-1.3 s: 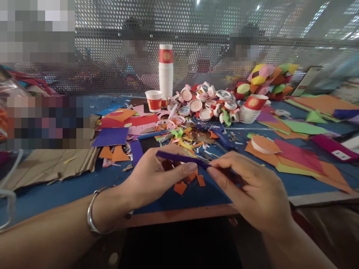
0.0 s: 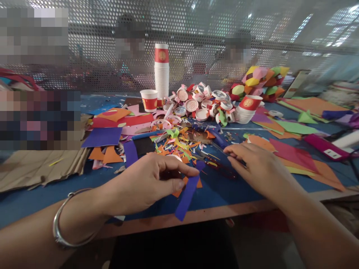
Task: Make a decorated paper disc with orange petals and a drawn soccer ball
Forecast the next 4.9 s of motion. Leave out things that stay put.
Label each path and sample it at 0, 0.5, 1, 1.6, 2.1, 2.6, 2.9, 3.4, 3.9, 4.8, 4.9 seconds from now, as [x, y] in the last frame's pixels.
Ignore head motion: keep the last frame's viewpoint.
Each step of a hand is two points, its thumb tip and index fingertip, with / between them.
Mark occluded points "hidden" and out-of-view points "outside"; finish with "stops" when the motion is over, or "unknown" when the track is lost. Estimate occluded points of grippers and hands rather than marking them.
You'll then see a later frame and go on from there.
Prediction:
purple paper strip: [190, 190] [217, 195] [218, 201] [223, 197] [228, 203] [228, 203] [227, 201] stops
clear ballpoint pen: [243, 167] [261, 180] [253, 177] [235, 182] [244, 175] [243, 173] [243, 171] [238, 170] [235, 169] [239, 171] [239, 171]
left hand: [188, 184]/[201, 179] [202, 215]/[217, 179] [211, 208]/[217, 189] [219, 221]/[226, 200] [221, 221]/[225, 212] [220, 215]/[224, 214] [217, 211]/[224, 207] [215, 211]/[222, 208] [215, 209]/[223, 208] [218, 207]/[223, 209] [218, 208]/[222, 209]
right hand: [230, 156]/[223, 154] [252, 169]/[245, 172] [235, 172]/[235, 172] [228, 181]/[220, 176] [244, 177]/[232, 176] unknown

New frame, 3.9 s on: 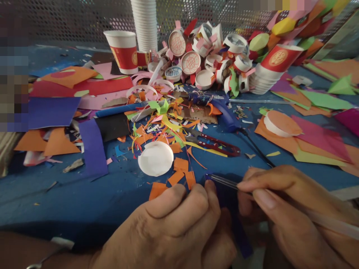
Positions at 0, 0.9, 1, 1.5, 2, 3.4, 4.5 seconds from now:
left hand: [213, 230]/[223, 217] [218, 232]/[222, 220] [218, 232]/[221, 219] [220, 232]/[222, 219] [216, 234]/[221, 221] [215, 234]/[219, 220] [215, 232]/[219, 220]

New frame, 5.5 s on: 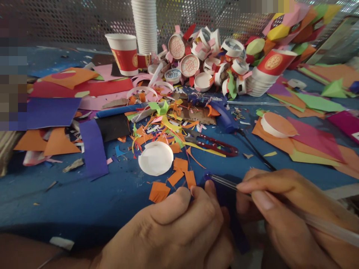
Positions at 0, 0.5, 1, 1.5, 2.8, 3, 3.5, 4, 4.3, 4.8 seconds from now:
right hand: [255, 189]/[241, 190] [256, 193]/[241, 191] [262, 188]/[247, 191] [262, 192]/[246, 193] [256, 195]/[244, 191] [256, 194]/[243, 190] [258, 196]/[244, 195] [256, 193]/[243, 195] [257, 194]/[243, 193] [255, 196]/[239, 192]

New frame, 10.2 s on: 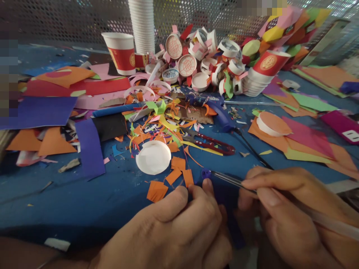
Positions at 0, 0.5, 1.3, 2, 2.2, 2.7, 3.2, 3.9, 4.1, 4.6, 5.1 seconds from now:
purple paper strip: [227, 208] [227, 208] [226, 208] [224, 207] [225, 206] [222, 202] [213, 187] [200, 166] [193, 147] [155, 123] [150, 116]
red-handled snips: [209, 143] [209, 143] [209, 143] [209, 143] [209, 143] [209, 143] [209, 143] [209, 143] [209, 143] [209, 143] [202, 140]
clear ballpoint pen: [286, 202] [283, 204] [277, 205] [305, 205] [305, 200] [240, 184] [254, 178] [268, 146] [265, 135] hidden hidden
left hand: [214, 229]/[216, 216] [214, 228]/[217, 215] [211, 226]/[217, 215] [218, 244]/[218, 220] [212, 247]/[216, 219] [208, 242]/[211, 219] [205, 236]/[222, 208] [203, 157]/[189, 141] [199, 136]/[181, 140] [155, 102]/[149, 119] [151, 104]/[145, 113]
right hand: [258, 185]/[244, 187] [255, 192]/[241, 189] [252, 188]/[236, 190] [262, 177]/[246, 175] [261, 175]/[247, 171] [216, 176]/[213, 170] [222, 172]/[218, 169] [255, 141]/[243, 137] [265, 130]/[245, 132] [253, 127]/[237, 130] [204, 145]/[202, 143]

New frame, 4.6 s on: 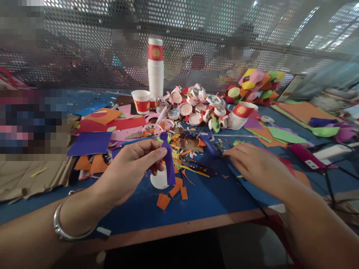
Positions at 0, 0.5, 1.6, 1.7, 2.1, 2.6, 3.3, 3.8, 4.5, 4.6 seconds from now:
purple paper strip: [169, 159] [166, 153] [164, 150] [166, 151] [168, 152] [165, 150] [170, 154] [171, 156] [168, 154] [166, 153]
red-handled snips: [199, 167] [196, 166] [180, 158] [180, 159] [181, 166] [182, 157] [185, 153] [185, 153] [185, 149] [186, 149]
left hand: [170, 149]/[166, 156] [166, 148]/[163, 151] [164, 145]/[159, 150] [166, 147]/[159, 153] [169, 146]/[162, 153] [166, 146]/[162, 147] [168, 151]/[156, 152] [168, 154]/[156, 155] [167, 154]/[161, 150] [165, 152]/[161, 149]
right hand: [234, 157]/[225, 158] [199, 169]/[198, 167] [182, 164]/[184, 162] [181, 167]/[184, 166] [182, 174]/[186, 174] [185, 165]/[188, 167] [187, 161]/[189, 165] [187, 161]/[190, 165] [190, 156]/[194, 162] [190, 155]/[195, 162]

